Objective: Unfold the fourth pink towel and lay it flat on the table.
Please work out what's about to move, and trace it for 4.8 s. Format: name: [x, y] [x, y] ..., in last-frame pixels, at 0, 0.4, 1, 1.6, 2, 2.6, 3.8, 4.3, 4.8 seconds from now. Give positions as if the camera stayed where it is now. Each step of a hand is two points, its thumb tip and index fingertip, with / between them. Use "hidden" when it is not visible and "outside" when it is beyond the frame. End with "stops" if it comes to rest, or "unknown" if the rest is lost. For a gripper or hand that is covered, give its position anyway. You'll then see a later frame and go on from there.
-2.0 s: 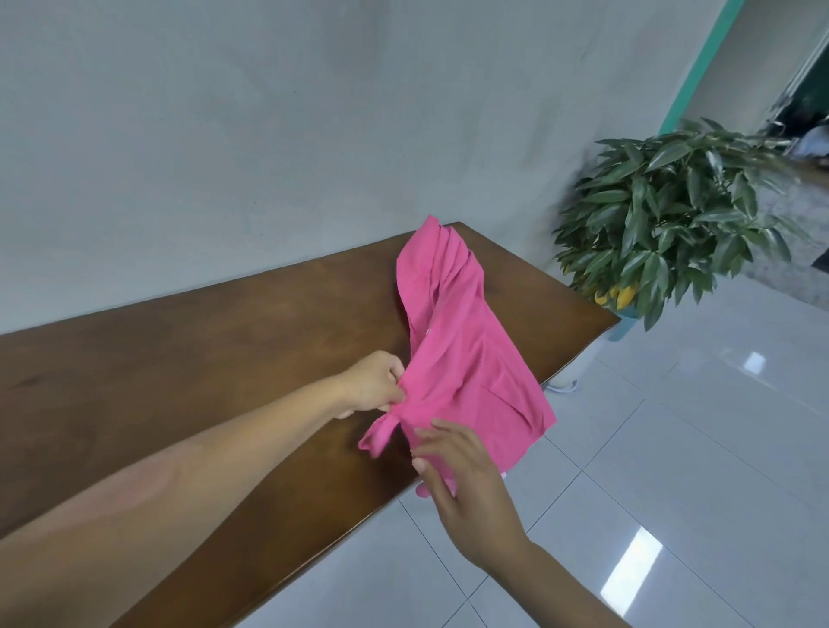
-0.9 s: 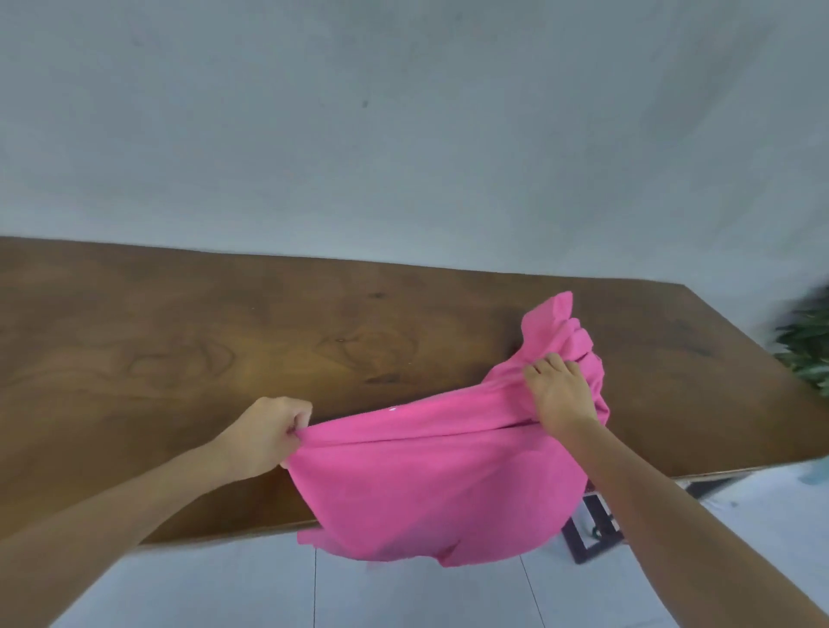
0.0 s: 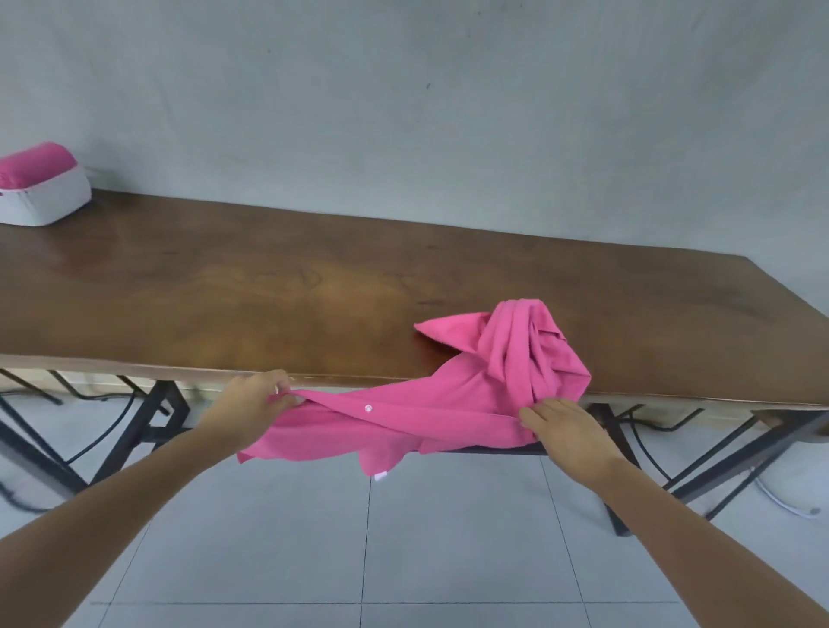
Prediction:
pink towel: [453, 401] [364, 442] [90, 568] [39, 564] [62, 503] [212, 370] [265, 280] [266, 260] [254, 258]
left hand: [293, 397]/[283, 405] [174, 411]/[145, 417] outside outside outside [94, 275]/[99, 266] [192, 219]/[187, 217] [203, 204]/[200, 204] [195, 199]/[195, 199]
right hand: [549, 431]/[532, 424] [435, 460]/[455, 472] [298, 458]/[333, 504] [268, 502]/[274, 546] [286, 402]/[288, 435] [345, 274]/[349, 286] [357, 232]/[360, 235] [350, 211]/[359, 216] [311, 219]/[310, 217]

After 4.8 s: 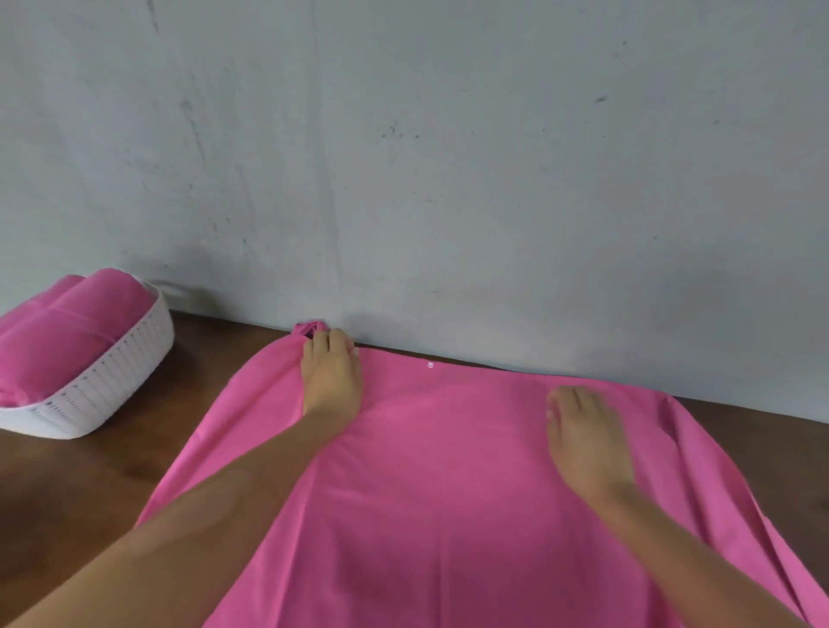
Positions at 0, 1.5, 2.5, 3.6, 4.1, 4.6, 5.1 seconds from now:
pink towel: [460, 505] [440, 542] [443, 543] [441, 577] outside outside outside
left hand: [345, 354]/[344, 351] [288, 372]/[287, 385] [267, 378]/[274, 369] [289, 408]/[267, 374] outside outside outside
right hand: [564, 416]/[560, 410] [507, 473]/[523, 439] [507, 473]/[523, 440] [501, 473]/[528, 443] outside outside outside

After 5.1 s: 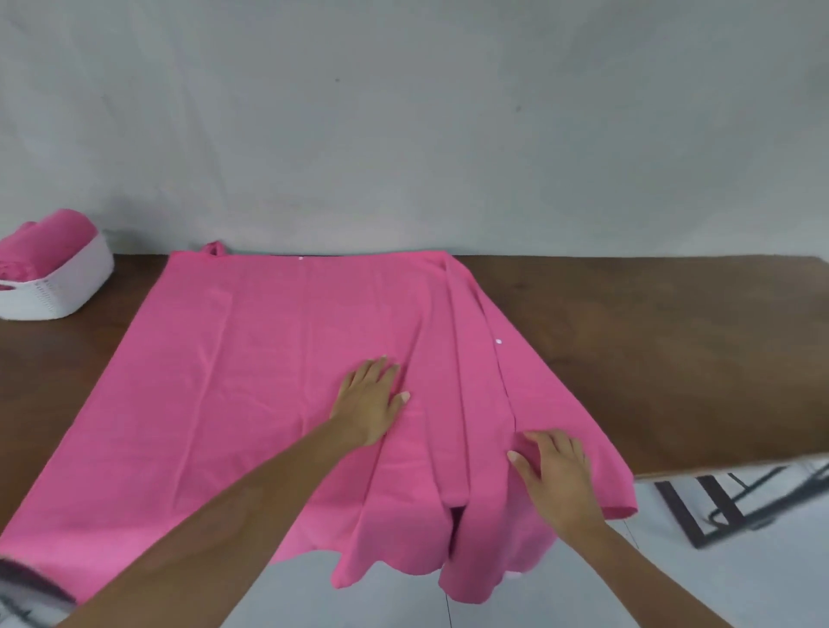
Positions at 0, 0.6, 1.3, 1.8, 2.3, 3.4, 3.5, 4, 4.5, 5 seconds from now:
pink towel: [324, 401] [345, 382] [427, 386] [459, 384] [438, 385] [444, 382] [446, 382] [458, 390] [515, 370] [535, 363]
left hand: [405, 389]/[395, 359] [422, 376]/[409, 343] [448, 364]/[422, 336] [409, 353]/[418, 339] [406, 363]/[410, 349] [443, 367]/[432, 349] [442, 368]/[432, 349] [438, 368]/[423, 354] [637, 399]/[615, 366] [640, 418]/[633, 378]
right hand: [511, 453]/[526, 445] [604, 418]/[601, 409] [684, 370]/[671, 364] [617, 366]/[617, 366] [614, 389]/[629, 367] [604, 397]/[613, 368] [606, 391]/[615, 362] [645, 352]/[645, 342] [707, 392]/[718, 373] [738, 360]/[742, 352]

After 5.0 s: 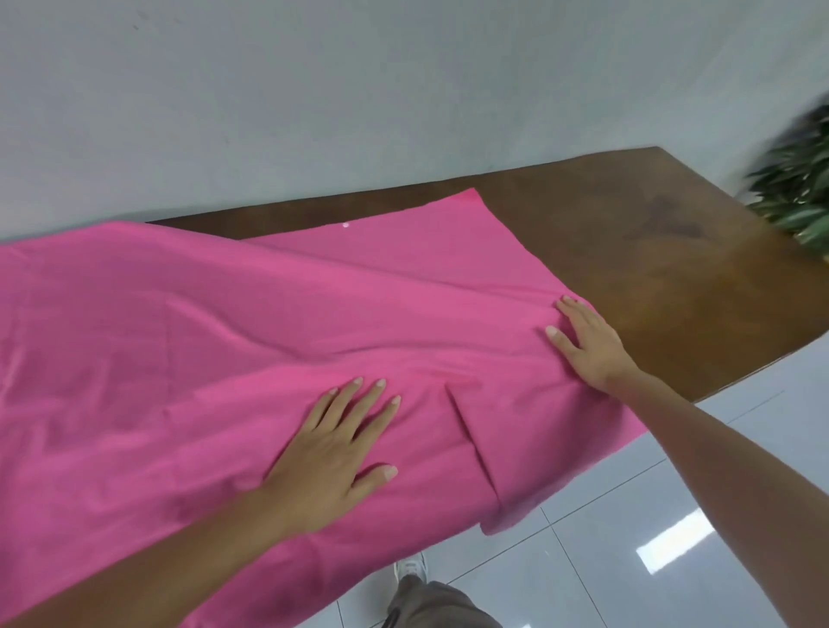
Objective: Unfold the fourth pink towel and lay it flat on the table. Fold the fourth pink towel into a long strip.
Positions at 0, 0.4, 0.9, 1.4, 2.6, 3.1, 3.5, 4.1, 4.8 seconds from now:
pink towel: [266, 395] [293, 382] [335, 344] [337, 301] [313, 299] [202, 344] [122, 385] [176, 435] [297, 413]
left hand: [393, 464]/[394, 397] [395, 489]/[408, 410] [336, 234]/[317, 235] [358, 223]/[341, 196] [195, 229]/[147, 231] outside outside [107, 442]/[102, 392] [365, 476]/[358, 415]
right hand: [544, 326]/[558, 305] [548, 292]/[557, 274] [470, 232]/[463, 211] [461, 207]/[471, 186] [463, 183]/[477, 174] [324, 250]/[331, 231] [232, 305]/[262, 273] [323, 408]/[340, 369] [640, 420]/[643, 380]

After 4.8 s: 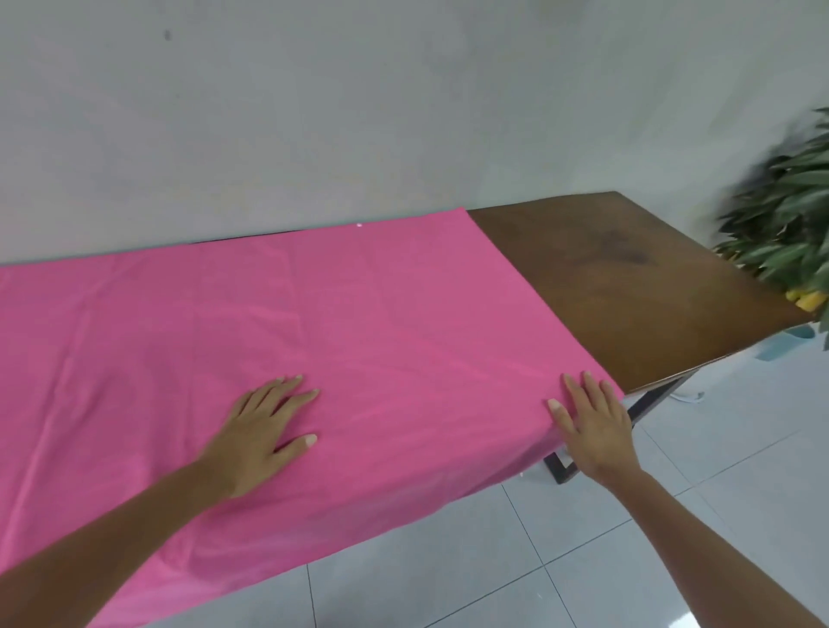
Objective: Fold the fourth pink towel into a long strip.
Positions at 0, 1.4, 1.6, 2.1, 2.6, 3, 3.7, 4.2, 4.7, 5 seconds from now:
pink towel: [259, 382] [428, 317] [426, 322] [343, 352] [242, 388] [179, 383] outside outside outside outside
left hand: [310, 435]/[313, 392] [512, 278]/[519, 283] [512, 272]/[518, 277] [434, 289]/[435, 283] [347, 322]/[344, 319] [286, 346]/[272, 337] [106, 355]/[86, 350] outside outside outside
right hand: [555, 401]/[569, 373] [610, 389]/[612, 389] [616, 382]/[615, 386] [575, 400]/[564, 412] [504, 458]/[496, 464] [396, 511]/[425, 563] [123, 588]/outside outside outside outside

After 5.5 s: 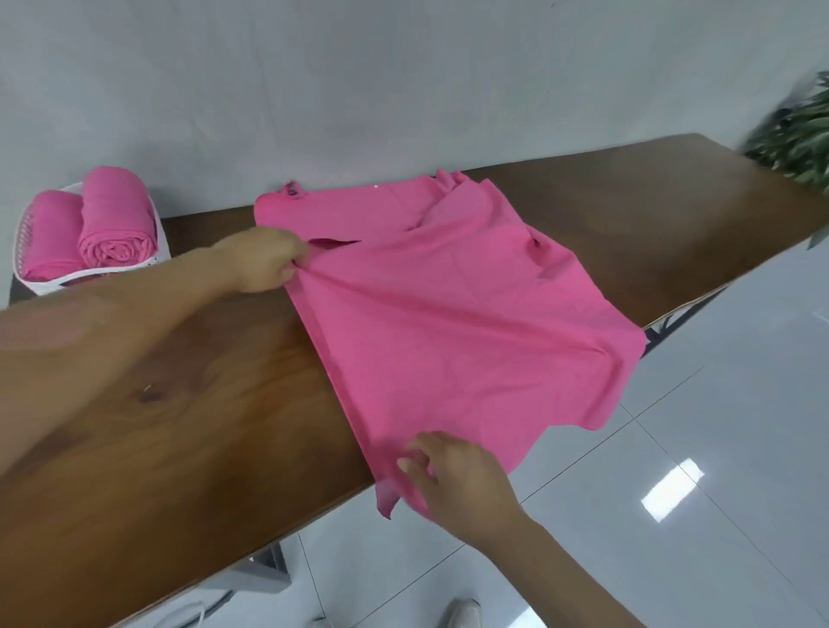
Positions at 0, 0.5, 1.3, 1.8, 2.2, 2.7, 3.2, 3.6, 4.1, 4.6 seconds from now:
pink towel: [447, 324] [462, 320] [454, 306] [428, 279] [426, 262] [404, 267] [407, 262] [407, 260] [416, 265] [417, 274]
left hand: [281, 269]/[291, 268] [324, 297]/[325, 298] [382, 233]/[378, 232] [402, 218]/[403, 215] [342, 196]/[343, 198] [254, 205]/[258, 211] [267, 200]/[266, 201] [286, 202]/[287, 200] [320, 230]/[323, 221] [320, 229]/[322, 219]
right hand: [404, 453]/[408, 454] [495, 390]/[494, 399] [521, 302]/[521, 305] [491, 241]/[486, 244] [449, 193]/[416, 188] [432, 216]/[426, 221] [468, 197]/[448, 186] [469, 186]/[458, 188] [490, 220]/[503, 233] [495, 211]/[480, 207]

